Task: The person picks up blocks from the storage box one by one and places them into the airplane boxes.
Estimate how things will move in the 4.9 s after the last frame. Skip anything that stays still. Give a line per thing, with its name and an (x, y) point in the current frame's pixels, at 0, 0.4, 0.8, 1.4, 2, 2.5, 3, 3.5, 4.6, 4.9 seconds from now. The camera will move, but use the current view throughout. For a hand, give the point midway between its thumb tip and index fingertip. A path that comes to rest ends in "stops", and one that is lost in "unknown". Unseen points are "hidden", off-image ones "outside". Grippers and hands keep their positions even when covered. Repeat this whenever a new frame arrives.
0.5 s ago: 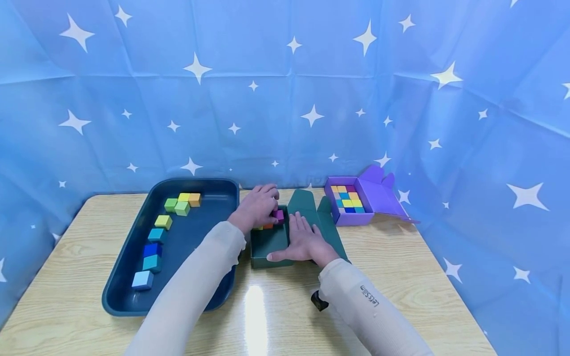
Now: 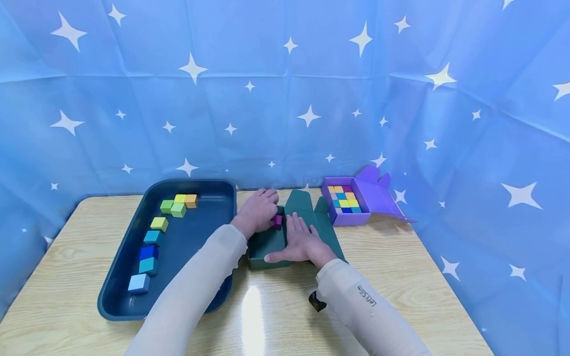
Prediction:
teal block: (152, 237) (152, 237) (152, 237) (152, 237) (152, 237) (153, 238) (154, 238) (155, 231) (252, 218) (257, 226)
left hand: (283, 218) (284, 218) (276, 212) (183, 202) (156, 235) (157, 238) (157, 237) (158, 232) (256, 218) (262, 226)

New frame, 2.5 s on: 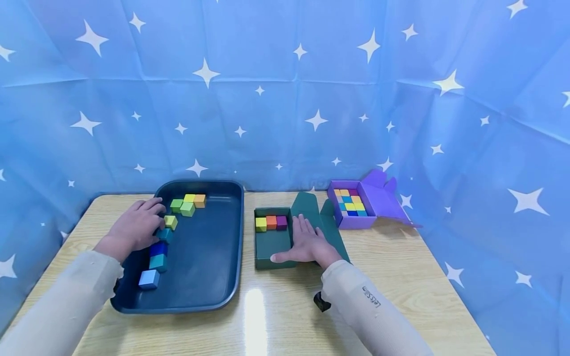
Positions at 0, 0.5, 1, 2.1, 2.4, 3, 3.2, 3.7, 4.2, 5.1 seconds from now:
teal block: (164, 235) (165, 236) (166, 229) (260, 218) (264, 226) (265, 232) stops
left hand: (168, 236) (168, 235) (169, 230) (264, 218) (269, 226) (271, 228) (270, 228) (270, 227) (238, 208) (176, 217)

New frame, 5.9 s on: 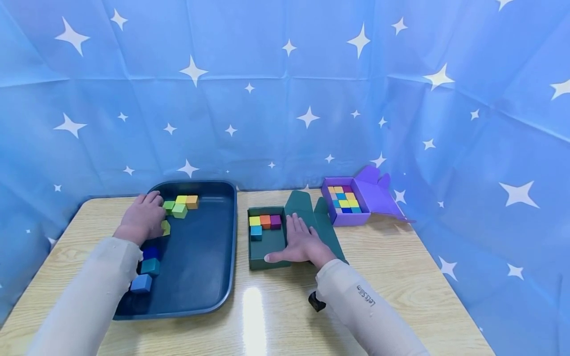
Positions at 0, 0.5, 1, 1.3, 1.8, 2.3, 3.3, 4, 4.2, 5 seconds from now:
yellow-green block: (166, 227) (186, 207) (237, 212) (257, 221) (266, 231) stops
left hand: (167, 225) (192, 206) (242, 213) (263, 222) (272, 227) (273, 226) (189, 203) (183, 208) (184, 208) (184, 214)

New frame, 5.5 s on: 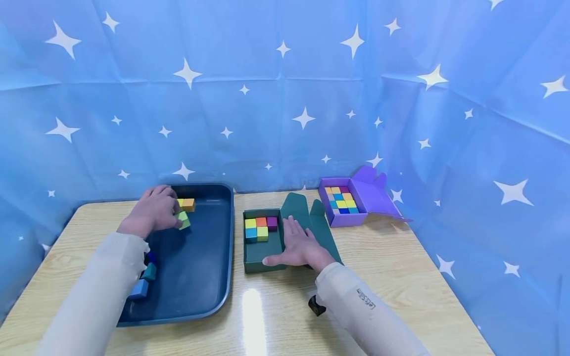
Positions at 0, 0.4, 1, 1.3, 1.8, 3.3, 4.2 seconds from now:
light green block: (183, 221) (230, 213) (269, 226) (275, 230) stops
left hand: (187, 220) (234, 215) (274, 225) (278, 229) (279, 228) (192, 206) (193, 211)

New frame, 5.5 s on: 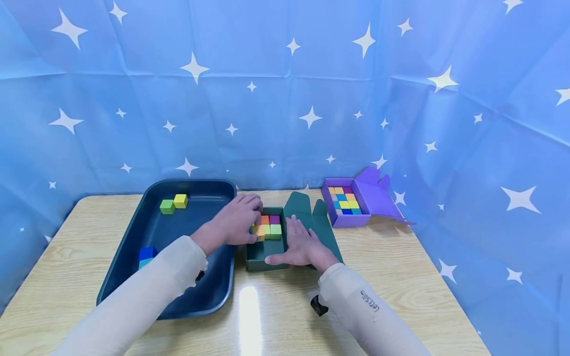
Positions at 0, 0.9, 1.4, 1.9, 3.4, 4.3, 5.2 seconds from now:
yellow block: (181, 201) (181, 201) (181, 201) (181, 201) (184, 204) (202, 208) (254, 225)
left hand: (265, 233) (260, 236) (260, 225) (202, 202) (184, 202) (204, 209) (259, 225)

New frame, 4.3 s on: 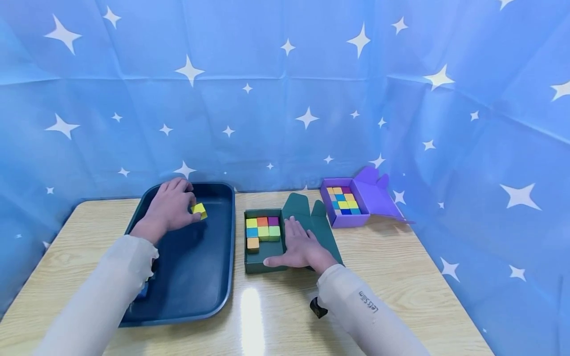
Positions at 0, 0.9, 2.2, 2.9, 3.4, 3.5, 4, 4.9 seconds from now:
yellow block: (199, 211) (252, 227) (262, 240) stops
green block: (165, 210) (165, 210) (165, 210) (166, 210) (167, 210) (169, 210) (169, 213) (197, 212)
left hand: (202, 211) (257, 227) (268, 237) (201, 202) (169, 207) (169, 207) (170, 209) (202, 212)

